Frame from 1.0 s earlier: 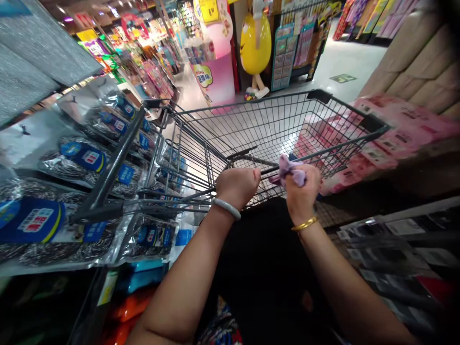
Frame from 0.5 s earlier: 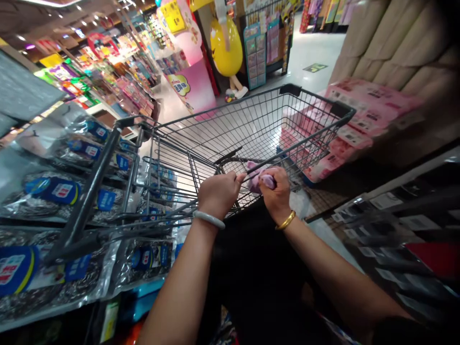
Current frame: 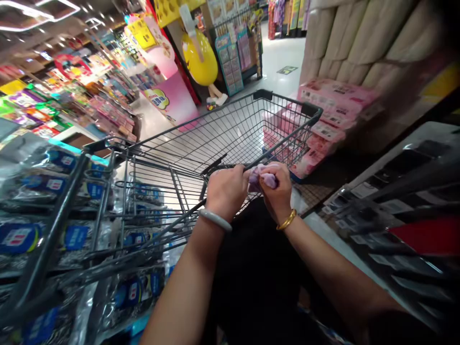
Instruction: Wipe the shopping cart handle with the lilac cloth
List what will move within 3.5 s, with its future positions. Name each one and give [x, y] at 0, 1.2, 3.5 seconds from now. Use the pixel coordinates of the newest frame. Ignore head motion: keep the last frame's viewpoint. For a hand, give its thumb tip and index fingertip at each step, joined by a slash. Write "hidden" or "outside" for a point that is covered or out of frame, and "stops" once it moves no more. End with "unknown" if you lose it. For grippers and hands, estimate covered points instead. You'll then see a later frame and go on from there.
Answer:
lilac cloth: [263, 177] [296, 147] [279, 173]
left hand: [249, 171]/[243, 175] [294, 136]/[281, 143] [254, 202]/[254, 185]
right hand: [259, 176]/[260, 177] [296, 143]/[297, 143] [272, 173]/[276, 174]

